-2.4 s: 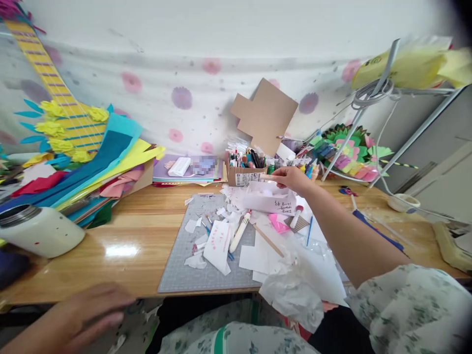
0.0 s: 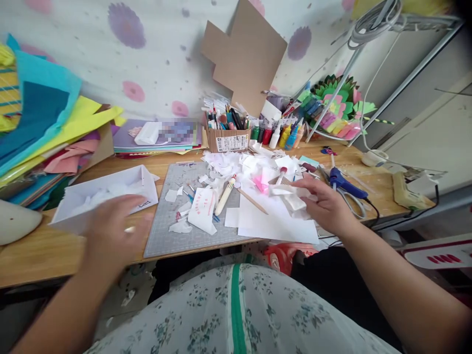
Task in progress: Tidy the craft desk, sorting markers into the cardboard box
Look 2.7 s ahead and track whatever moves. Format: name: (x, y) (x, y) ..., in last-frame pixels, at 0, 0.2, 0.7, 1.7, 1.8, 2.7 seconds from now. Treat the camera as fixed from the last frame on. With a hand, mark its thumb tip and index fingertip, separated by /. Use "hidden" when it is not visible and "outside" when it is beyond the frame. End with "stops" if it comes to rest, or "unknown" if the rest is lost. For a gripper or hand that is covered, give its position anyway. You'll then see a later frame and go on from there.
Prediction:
white paper piece with red print: (203, 209) (205, 210) (169, 222) hidden hidden hidden
left hand: (166, 220)/(165, 203) (214, 233)/(212, 205) (152, 226)/(152, 224) (188, 212)/(188, 216) (191, 215)/(191, 216) (189, 218)/(193, 221)
right hand: (296, 202)/(288, 198) (258, 210)/(248, 215) (245, 232)/(245, 238) (246, 237)/(240, 238) (243, 212)/(233, 210) unknown

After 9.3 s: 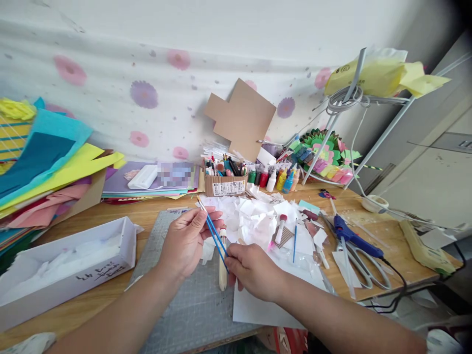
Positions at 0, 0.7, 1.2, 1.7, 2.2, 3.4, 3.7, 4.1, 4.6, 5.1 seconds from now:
pair of thin blue paintbrushes: (215, 234) (243, 162) hidden hidden hidden hidden hidden hidden hidden hidden
cream multicolor pen: (223, 265) (223, 265) (223, 265) (210, 255) (162, 242) hidden hidden hidden hidden hidden
bunch of white tissue scraps: (247, 218) (247, 218) (244, 220) (233, 211) (218, 218) (211, 236) (206, 244) (213, 229) (218, 250) (209, 267)
left hand: (208, 209)/(212, 209) (196, 203)/(195, 200) (220, 224)/(221, 219) (214, 239)/(215, 241) (174, 226)/(175, 225) (177, 216)/(175, 209) (174, 215)/(172, 211) (175, 211)/(174, 208) (175, 209)/(171, 208) (150, 213)/(145, 211)
right hand: (227, 261)/(232, 273) (242, 160)/(243, 162) (264, 237)/(254, 219) (251, 214)/(244, 199) (224, 220)/(220, 205) (201, 207)/(199, 204) (197, 202)/(199, 199) (219, 207)/(216, 205) (207, 225)/(204, 224) (190, 221)/(189, 219)

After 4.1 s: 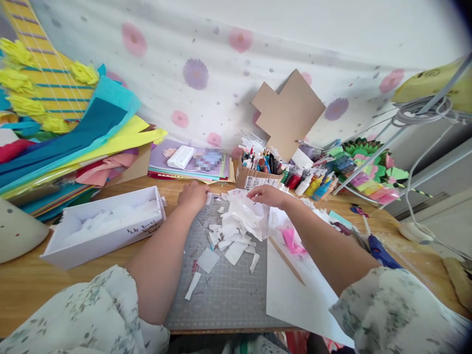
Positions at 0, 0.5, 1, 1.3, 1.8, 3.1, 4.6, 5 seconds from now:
pink clay in clear plastic bag: (292, 241) (292, 241) (292, 241) (292, 241) (292, 241) (292, 241) (284, 223) (318, 248)
makeup brush with white handle: (314, 237) (314, 237) (314, 237) (314, 237) (314, 237) (314, 237) (337, 216) (362, 221)
bunch of white tissue scraps: (240, 220) (245, 242) (236, 256) (236, 256) (234, 258) outside hidden hidden
left hand: (207, 196)/(205, 193) (207, 194)/(203, 192) (185, 193)/(180, 190) (188, 192)/(183, 186) (198, 219)/(194, 216) outside (290, 234)/(290, 209) (323, 257)/(324, 247)
right hand: (250, 201)/(246, 199) (240, 217)/(235, 215) (221, 208)/(219, 206) (217, 195)/(218, 195) (231, 228)/(228, 229) outside/(328, 349) (336, 221)/(332, 217) (368, 224)/(361, 221)

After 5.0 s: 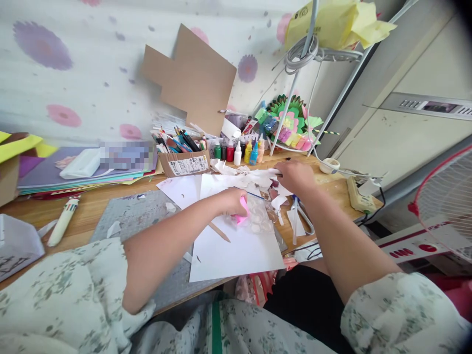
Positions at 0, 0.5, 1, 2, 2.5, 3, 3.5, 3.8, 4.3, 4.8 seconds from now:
pink clay in clear plastic bag: (241, 209) (240, 208) (162, 199) (74, 203) (82, 206) stops
makeup brush with white handle: (276, 173) (261, 172) (247, 170) (130, 175) (140, 219) (195, 275) (238, 216) (177, 213) (94, 207) (94, 207)
left hand: (243, 216)/(246, 207) (249, 206)/(245, 204) (170, 195)/(167, 189) (67, 198)/(58, 195) (102, 214)/(101, 214) (162, 293)/(161, 286) (185, 332)/(197, 269) (167, 280)/(172, 252) outside/(173, 341) (201, 199)/(199, 194)
right hand: (280, 174)/(277, 173) (262, 182)/(261, 182) (249, 173)/(246, 175) (116, 191)/(121, 192) (144, 220)/(135, 216) (187, 278)/(167, 276) (234, 232)/(231, 207) (172, 216)/(160, 208) (121, 212)/(121, 205) (242, 208)/(240, 205)

